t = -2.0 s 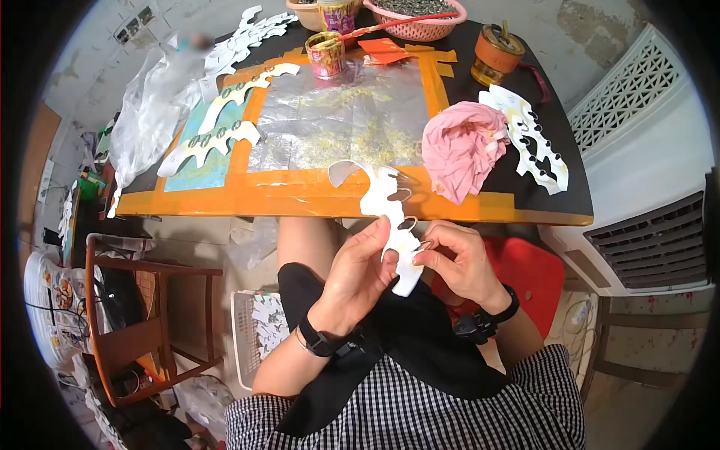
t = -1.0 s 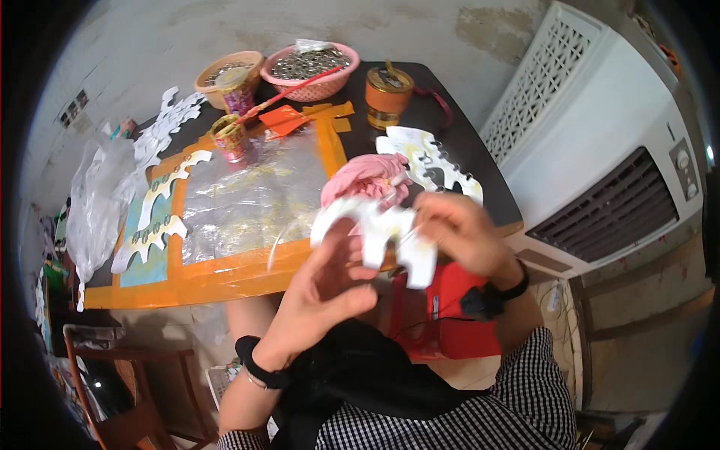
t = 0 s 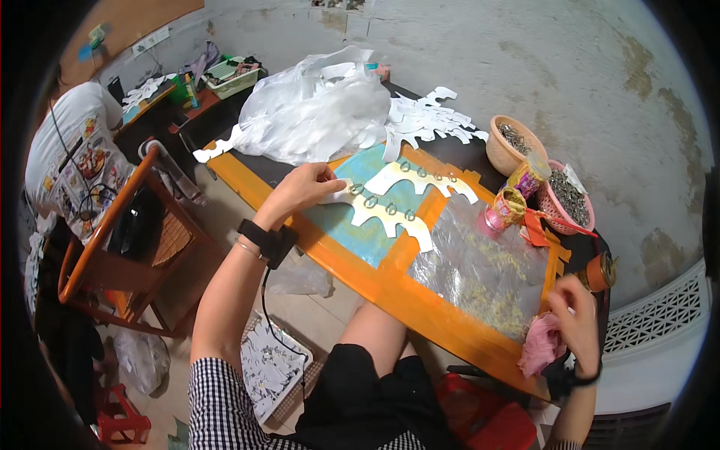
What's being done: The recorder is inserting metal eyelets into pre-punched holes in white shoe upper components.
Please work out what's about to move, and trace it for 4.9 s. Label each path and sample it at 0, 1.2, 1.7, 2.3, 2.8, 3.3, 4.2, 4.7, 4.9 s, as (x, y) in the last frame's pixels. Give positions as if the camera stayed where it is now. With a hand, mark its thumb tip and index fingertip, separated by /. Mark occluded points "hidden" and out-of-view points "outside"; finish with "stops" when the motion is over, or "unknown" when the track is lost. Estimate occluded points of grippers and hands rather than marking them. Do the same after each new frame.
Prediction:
white shoe upper piece with metal loops: (377, 210) (453, 300) (452, 307) (437, 309) (434, 309) (433, 312) (436, 304) stops
left hand: (341, 186)/(327, 185) (426, 289)/(430, 271) (421, 294)/(425, 275) (424, 301)/(429, 275) (413, 311)/(419, 270) (418, 302)/(417, 275) (433, 299)/(421, 246) (439, 299)/(425, 250) (434, 310)/(438, 274)
right hand: (549, 298)/(557, 297) (519, 323)/(524, 318) (520, 315)/(528, 304) (439, 299)/(443, 286) (437, 298)/(443, 282) (437, 299)/(444, 287) (447, 288)/(452, 283) (444, 296)/(444, 286) (438, 297)/(441, 290)

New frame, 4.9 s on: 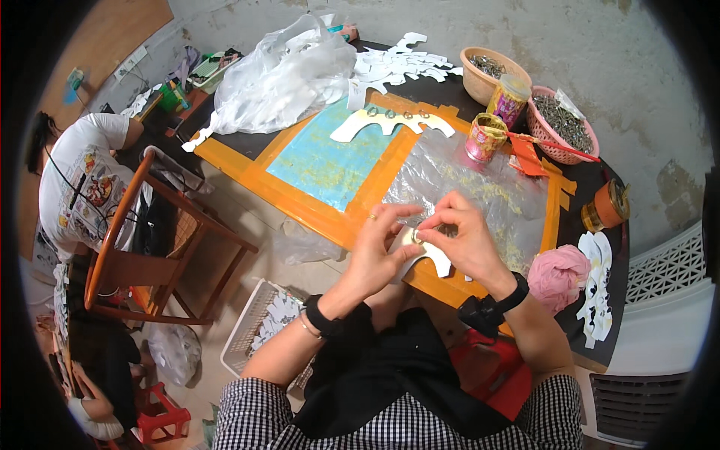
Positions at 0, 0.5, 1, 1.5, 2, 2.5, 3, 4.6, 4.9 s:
white shoe upper piece with metal loops: (424, 247) (416, 255) (412, 265) (424, 263) (423, 266) (416, 264) (419, 264) (406, 268) (405, 260)
left hand: (419, 252)/(417, 212) (413, 254)/(419, 208) (416, 256)/(419, 242) (408, 261)/(412, 255) (412, 263)/(409, 254) (416, 259)/(412, 252) (416, 259)/(411, 254) (403, 263)/(402, 252) (397, 247)/(394, 243)
right hand: (420, 237)/(423, 230) (421, 243)/(424, 239) (425, 254)/(429, 250) (430, 250)/(423, 241) (426, 257)/(426, 252) (433, 265)/(430, 256) (434, 262)/(424, 249) (426, 281)/(418, 260) (421, 282)/(419, 263)

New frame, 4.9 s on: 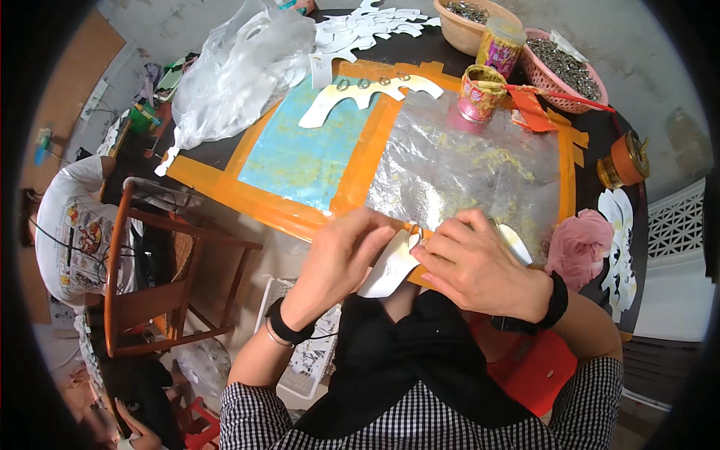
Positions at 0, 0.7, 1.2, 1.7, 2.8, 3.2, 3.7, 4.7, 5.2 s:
left hand: (394, 241)/(389, 236) (402, 248)/(393, 241) (396, 244)/(388, 239) (403, 241)/(389, 240) (397, 250)/(398, 226) (396, 242)/(390, 203) (396, 235)/(404, 204) (392, 263)/(406, 241) (393, 265)/(404, 246)
right hand: (427, 277)/(422, 256) (425, 280)/(422, 262) (431, 281)/(414, 244) (429, 282)/(421, 254) (439, 286)/(427, 260) (436, 285)/(424, 258) (427, 287)/(419, 253) (437, 252)/(428, 237) (429, 256)/(430, 250)

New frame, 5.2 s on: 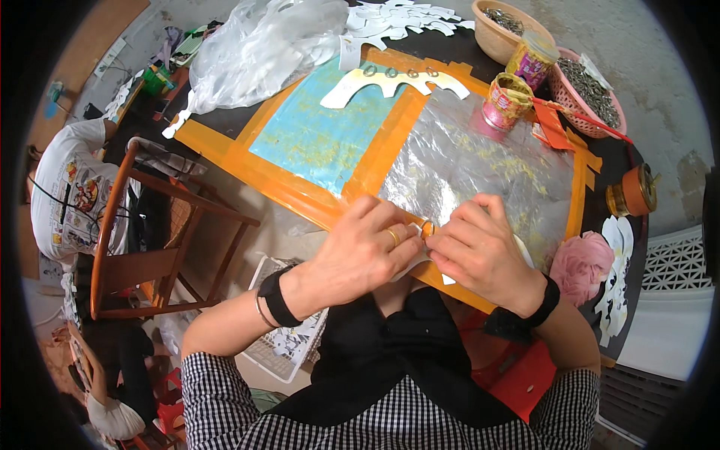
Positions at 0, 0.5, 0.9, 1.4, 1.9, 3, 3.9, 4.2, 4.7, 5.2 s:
white shoe upper piece with metal loops: (425, 254) (427, 254) (428, 257) (435, 265) (425, 255) (436, 258) (438, 253) (431, 261) (446, 297) (434, 306)
left hand: (400, 258)/(415, 240) (408, 257)/(415, 239) (408, 258)/(416, 240) (410, 269)/(416, 245) (410, 294)/(414, 262) (409, 291)/(427, 264) (434, 283)/(404, 217) (387, 274)/(351, 191) (358, 295)/(291, 180) (419, 307)/(428, 252)
right hand: (437, 254)/(440, 247) (436, 247)/(437, 241) (437, 249)/(438, 241) (439, 260)/(438, 249) (443, 280)/(441, 262) (451, 259)/(451, 243) (439, 247)/(448, 234) (440, 259)/(455, 239) (451, 288)/(468, 261) (440, 307)/(451, 280)

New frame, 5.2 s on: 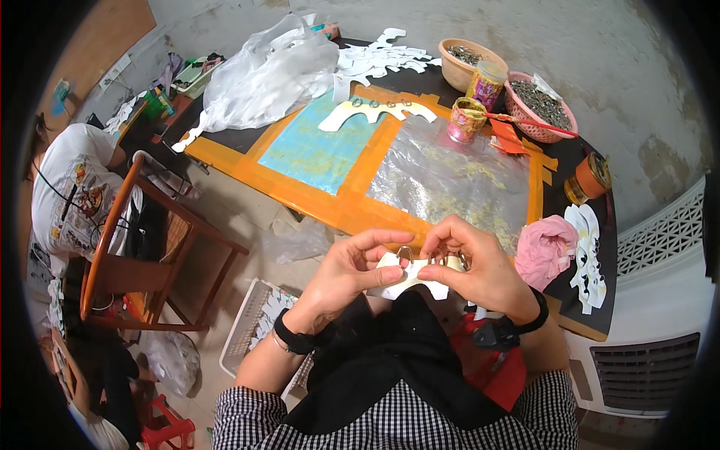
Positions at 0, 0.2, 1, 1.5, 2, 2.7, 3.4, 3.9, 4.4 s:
white shoe upper piece with metal loops: (416, 274) (411, 269) (408, 275) (412, 274) (408, 257) (413, 209) (410, 225) (411, 233) (413, 230)
left hand: (404, 277)/(408, 234) (401, 268)/(401, 227) (399, 270)/(407, 237) (389, 241)/(405, 236) (398, 211)/(415, 216) (414, 236)/(406, 216) (414, 232)/(403, 223) (412, 233)/(399, 219) (414, 235)/(405, 216)
right hand: (421, 272)/(427, 248) (417, 269)/(423, 244) (420, 266)/(427, 246) (435, 255)/(421, 234) (422, 244)/(408, 247) (431, 211)/(429, 205) (422, 223)/(420, 213) (422, 226)/(421, 217) (423, 224)/(417, 211)

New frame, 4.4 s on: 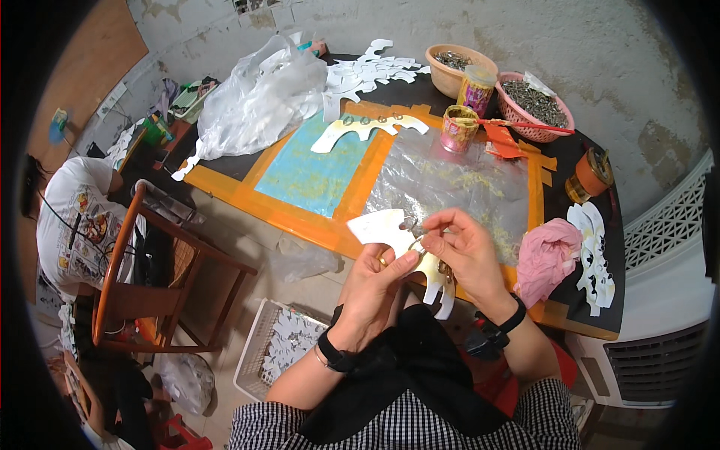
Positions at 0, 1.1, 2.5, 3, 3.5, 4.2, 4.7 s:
white shoe upper piece with metal loops: (412, 247) (402, 250) (426, 251) (413, 258) (426, 256) (433, 258) (424, 258)
left hand: (412, 253)/(403, 233) (404, 252)/(392, 234) (411, 251)/(415, 200) (408, 252)/(415, 212) (410, 255)/(414, 245) stops
right hand: (421, 241)/(414, 228) (419, 258)/(421, 245) (421, 241)/(423, 237) (423, 250)/(421, 240) (433, 253)/(432, 244) (427, 248)/(424, 243) (437, 256)/(435, 247)

